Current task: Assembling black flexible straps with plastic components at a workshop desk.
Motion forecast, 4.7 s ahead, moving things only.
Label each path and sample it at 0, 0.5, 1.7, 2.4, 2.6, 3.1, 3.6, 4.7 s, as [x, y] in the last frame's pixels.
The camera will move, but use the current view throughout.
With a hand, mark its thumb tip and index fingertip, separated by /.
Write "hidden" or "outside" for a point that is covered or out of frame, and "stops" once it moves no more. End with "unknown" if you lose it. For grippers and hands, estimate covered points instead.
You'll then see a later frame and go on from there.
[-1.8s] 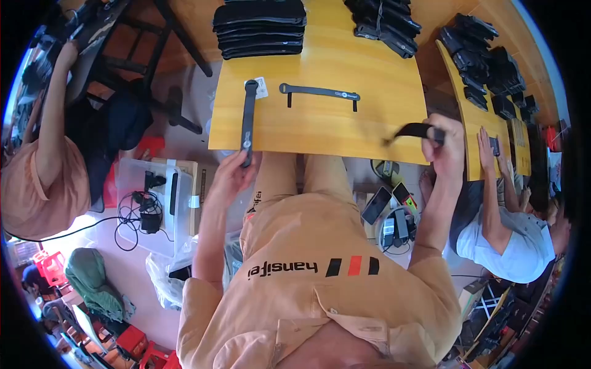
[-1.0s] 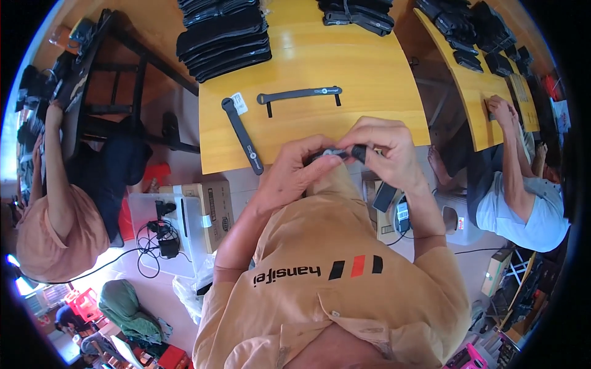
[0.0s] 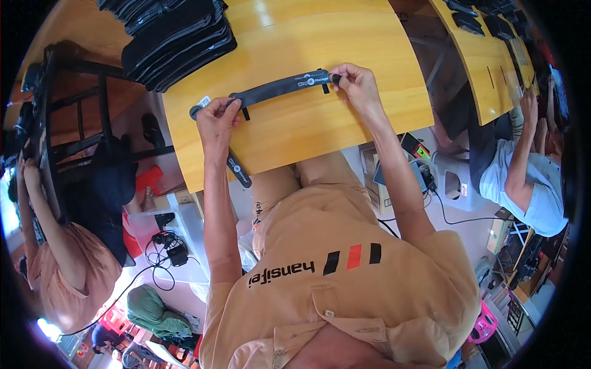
black strap with white logo: [280, 89] [280, 87] [282, 86] [281, 86] [282, 87] [279, 86] [277, 91] [271, 100]
bunch of black straps: [233, 164] [233, 164] [233, 164] [233, 164] [233, 164] [233, 164] [233, 164] [216, 174]
left hand: [238, 101]/[236, 102] [238, 100]/[234, 101] [237, 100]/[234, 101] [236, 98]/[234, 102] [236, 98]/[233, 101] [234, 95]/[226, 96] [248, 99]/[232, 89] [240, 169]/[234, 163]
right hand: [337, 79]/[330, 77] [336, 81]/[329, 77] [335, 79]/[330, 74] [333, 79]/[329, 73] [332, 80]/[329, 75] [333, 74]/[330, 71] [323, 89]/[321, 71] [274, 186]/[256, 180]

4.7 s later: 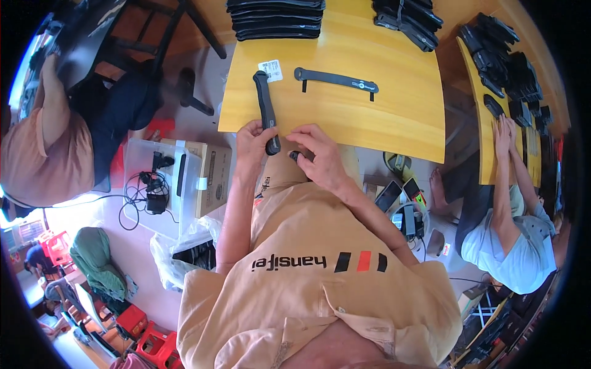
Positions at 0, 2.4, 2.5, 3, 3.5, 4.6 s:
bunch of black straps: [267, 112] [279, 106] [279, 109] [273, 114] [285, 110] [310, 118]
left hand: [277, 130]/[272, 124] [305, 140]/[304, 137] [306, 140]/[307, 141] [304, 142]/[306, 155] [300, 151]/[300, 165] [309, 159]/[305, 185]
right hand: [302, 154]/[292, 139] [315, 150]/[312, 139] [317, 150]/[313, 139] [318, 149]/[308, 141] [310, 163]/[316, 157] [323, 180]/[313, 182]

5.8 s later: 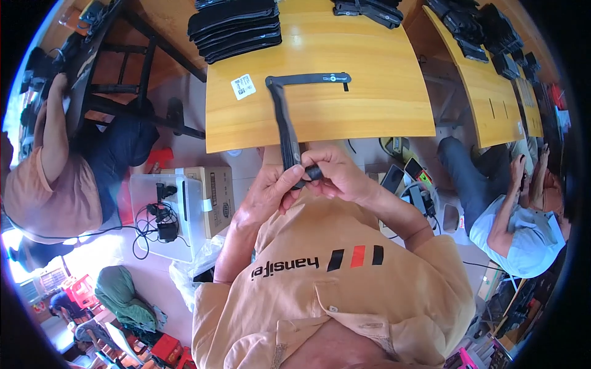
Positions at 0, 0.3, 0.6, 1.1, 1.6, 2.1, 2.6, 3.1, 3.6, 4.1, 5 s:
bunch of black straps: [287, 135] [303, 144] [235, 167] [239, 120] [235, 109] stops
black strap with white logo: hidden [333, 130] [483, 77] [437, 61] [338, 143] [327, 128] [317, 102] [312, 80] stops
left hand: [297, 163]/[298, 193] [273, 178]/[265, 206] [215, 196]/[216, 218] [237, 143]/[264, 157] [257, 136]/[253, 117] [311, 138]/[301, 108] [279, 122]/[281, 128] [271, 90]/[272, 92] [272, 87]/[269, 90] stops
right hand: [307, 168]/[310, 182] [386, 111]/[372, 115] [503, 94]/[502, 105] [452, 97]/[446, 82] [384, 138]/[361, 124] [346, 138]/[329, 125] [362, 102]/[359, 94] [357, 90]/[353, 83] stops

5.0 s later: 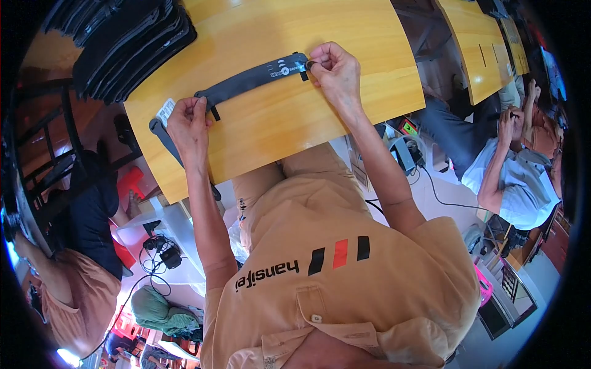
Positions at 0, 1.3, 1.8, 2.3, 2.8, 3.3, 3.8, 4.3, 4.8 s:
bunch of black straps: [170, 144] [170, 144] [170, 144] [170, 144] [188, 150] [196, 171] stops
black strap with white logo: [254, 80] [251, 85] [256, 80] [244, 90] stops
left hand: [202, 98]/[202, 103] [233, 97]/[209, 79] unknown
right hand: [314, 64]/[313, 57] [310, 77]/[300, 54] [292, 94]/[288, 59] [294, 90]/[287, 57] [238, 172]/[217, 168] [249, 192]/[229, 192] [267, 203]/[246, 203] [271, 204]/[249, 203] [275, 198]/[252, 199]

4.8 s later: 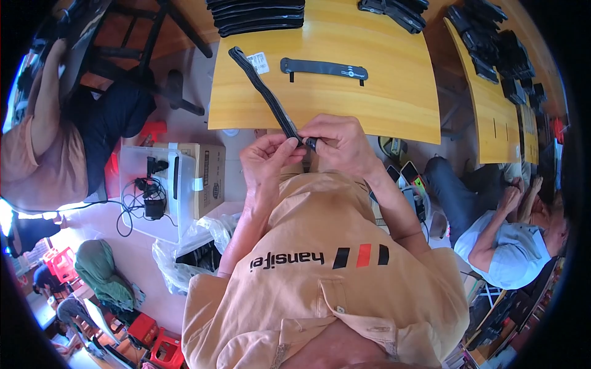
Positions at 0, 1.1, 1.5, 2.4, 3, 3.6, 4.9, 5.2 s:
bunch of black straps: [268, 96] [264, 101] [262, 98] [263, 98] [275, 110] [295, 120] [239, 91] [239, 91]
black strap with white logo: hidden hidden hidden hidden hidden hidden [449, 109] [361, 143]
left hand: [291, 139]/[292, 136] [285, 136]/[288, 135] [285, 136]/[286, 134] [287, 138]/[288, 136] [287, 138]/[290, 146] [288, 156]/[290, 170] [206, 125]/[212, 123] [370, 141]/[364, 112]
right hand: [320, 142]/[304, 131] [299, 144]/[295, 133] [310, 137]/[299, 128] [302, 143]/[298, 133] [304, 139]/[295, 135] [300, 163]/[306, 167] [465, 120]/[460, 107] [397, 141]/[383, 130]

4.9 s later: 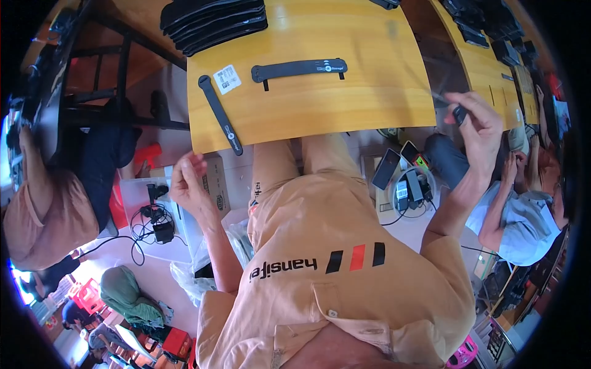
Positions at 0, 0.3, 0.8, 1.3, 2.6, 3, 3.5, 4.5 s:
black strap with white logo: [438, 97] [340, 159] [303, 100] [299, 79] [301, 80] [301, 78] stops
left hand: [188, 158]/[195, 152] [350, 155]/[340, 123] [265, 107]/[267, 109] [257, 85]/[255, 85] unknown
right hand: [457, 108]/[450, 94] [381, 148]/[362, 143] [355, 96]/[350, 92] [350, 78]/[343, 69] [351, 79]/[348, 72] [351, 79]/[348, 73] [351, 78]/[348, 73] [346, 76]/[347, 71]

